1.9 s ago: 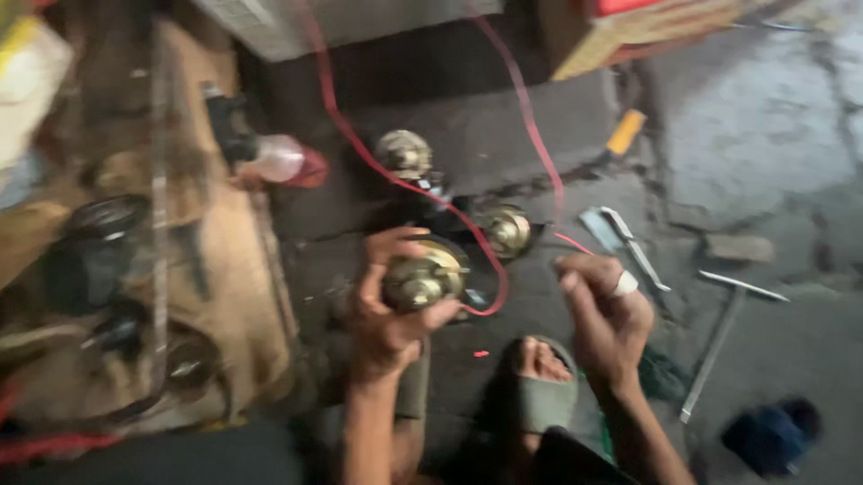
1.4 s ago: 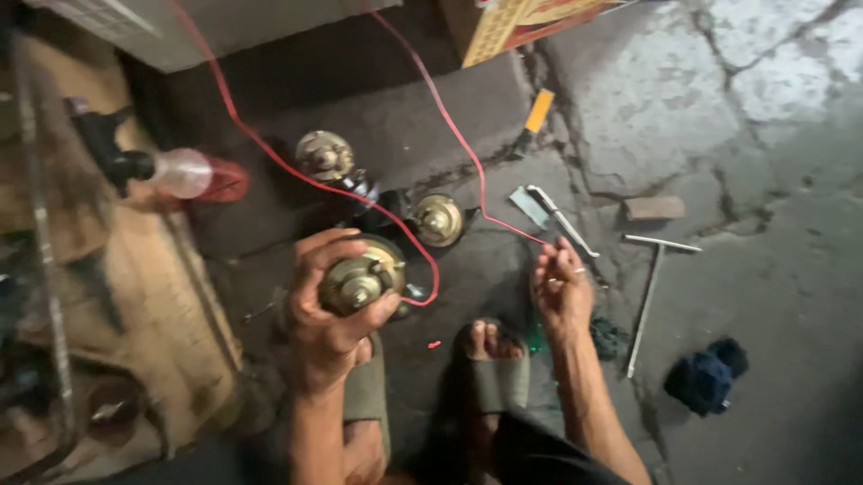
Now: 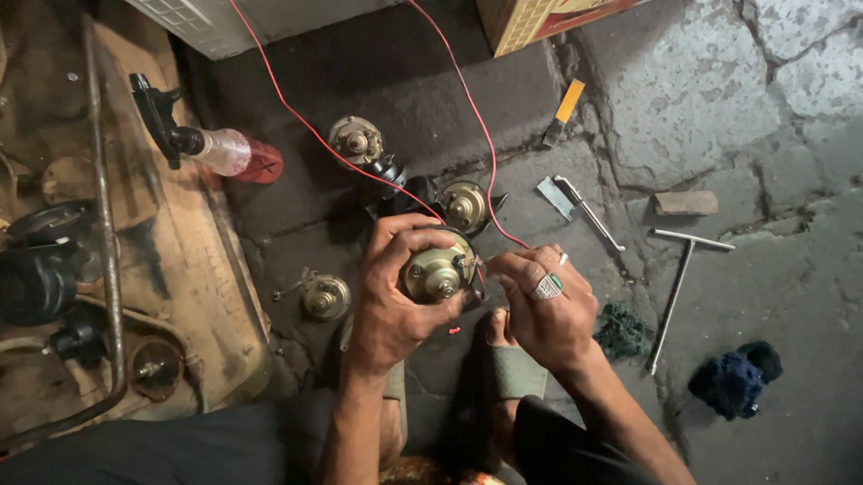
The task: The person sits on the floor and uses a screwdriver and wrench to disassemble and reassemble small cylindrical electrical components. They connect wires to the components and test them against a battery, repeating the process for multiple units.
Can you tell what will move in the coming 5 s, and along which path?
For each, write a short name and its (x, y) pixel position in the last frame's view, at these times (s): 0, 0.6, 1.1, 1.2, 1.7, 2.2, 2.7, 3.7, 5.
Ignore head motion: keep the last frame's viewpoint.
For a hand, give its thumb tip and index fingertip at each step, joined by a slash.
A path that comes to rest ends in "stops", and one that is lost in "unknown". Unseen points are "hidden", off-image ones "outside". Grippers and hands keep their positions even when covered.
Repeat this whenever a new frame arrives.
round brass and black horn: (438, 272) (440, 272) (440, 274) (440, 274) (454, 280) (473, 280) (487, 292) (489, 294) (495, 292)
red wire: (313, 132) (314, 131) (314, 132) (314, 132) (316, 129) (326, 128) (337, 155) (354, 170) (359, 178)
red wire: (483, 128) (485, 131) (478, 133) (479, 133) (480, 132) (499, 129) (539, 183) stops
short green-handled screwdriver: hidden hidden hidden hidden hidden hidden (564, 313) (535, 306) (543, 293)
left hand: (468, 294)/(449, 242) (465, 293)/(450, 242) (466, 295)/(450, 243) (468, 296)/(450, 242) (479, 312)/(460, 238) (489, 308)/(491, 256) (491, 309)/(502, 274) (489, 315)/(510, 291) (495, 313)/(511, 293)
right hand: (503, 273)/(497, 263) (506, 275)/(502, 268) (508, 279)/(502, 270) (506, 282)/(503, 271) (521, 264)/(508, 260) (513, 263)/(510, 251) (559, 333)/(577, 330) (542, 318)/(553, 319) (538, 281)/(534, 294)

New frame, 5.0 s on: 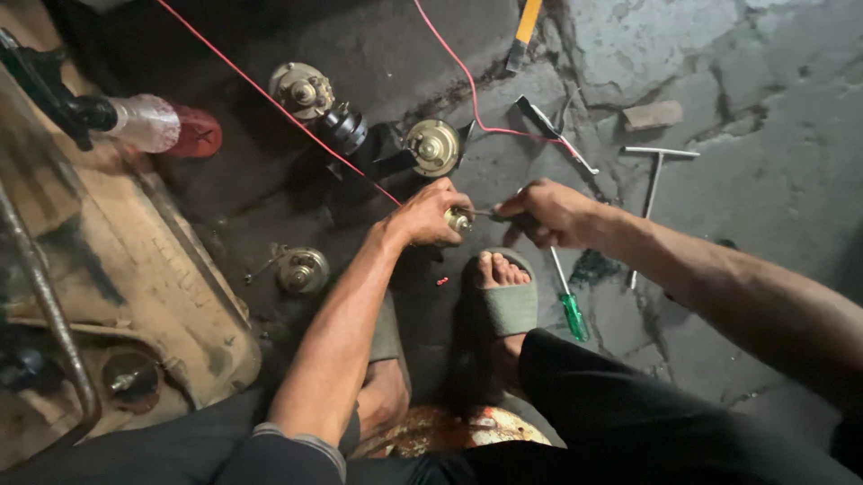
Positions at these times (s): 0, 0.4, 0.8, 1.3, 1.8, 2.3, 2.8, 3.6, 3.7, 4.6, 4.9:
red wire: (276, 105) (277, 109) (278, 105) (256, 87) (248, 78) (243, 76) (258, 85) (254, 89) (257, 90) (266, 92) (260, 86)
red wire: (473, 94) (473, 94) (473, 94) (473, 94) (488, 78) (474, 85) (472, 93) stops
short green-handled screwdriver: (502, 216) (501, 220) (498, 214) (516, 210) (617, 156) (500, 210) (489, 213) (494, 213) (500, 213) (462, 179) (453, 177)
right hand: (495, 203)/(493, 217) (503, 232)/(494, 211) (497, 215)/(492, 210) (513, 229)/(520, 204) (579, 156)/(583, 140) (491, 224)/(493, 219) (480, 224)/(490, 220) (487, 228)/(491, 222) (490, 235)/(492, 221) (514, 192)/(515, 169) (455, 196)/(463, 172)

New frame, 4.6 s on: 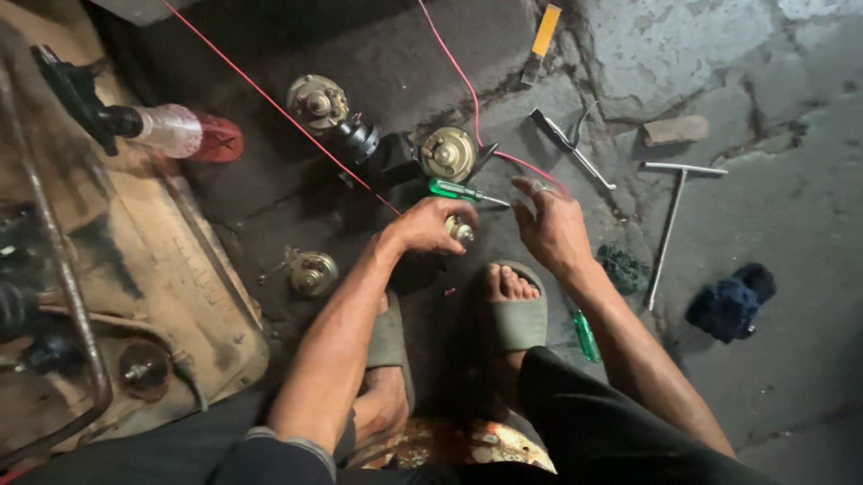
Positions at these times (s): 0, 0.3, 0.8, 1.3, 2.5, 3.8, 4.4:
red wire: (279, 109) (274, 103) (276, 109) (277, 111) (289, 123) (299, 124) (297, 120)
short green-handled screwdriver: (465, 193) (455, 190) (517, 203) (509, 233) (497, 226) (510, 225) (503, 222)
right hand: (513, 206)/(516, 184) (457, 209)/(465, 186) (509, 215)/(524, 194) (525, 236)/(533, 232) (500, 225)/(497, 223) (496, 229)/(486, 216) (501, 229)/(490, 223)

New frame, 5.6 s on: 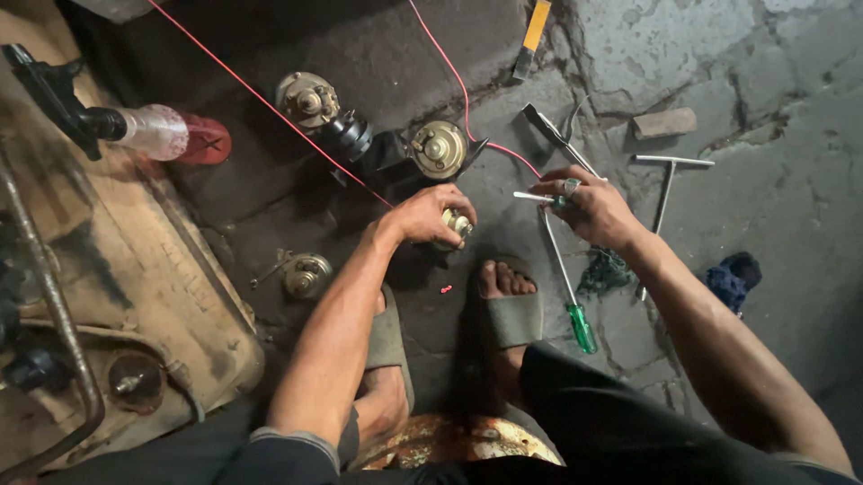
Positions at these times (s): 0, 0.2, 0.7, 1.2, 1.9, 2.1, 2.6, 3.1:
red wire: (467, 105) (468, 104) (469, 108) (475, 112) (486, 117) stops
short green-handled screwdriver: (553, 199) (552, 200) (537, 202) (502, 214) (500, 218) (502, 217) (503, 216) (509, 214)
right hand: (552, 211)/(539, 191) (549, 211)/(538, 192) (524, 219)/(519, 211) (495, 231)/(496, 223) (496, 235)/(497, 227) (498, 234)/(497, 227) (498, 235)/(498, 228) (494, 235)/(491, 224)

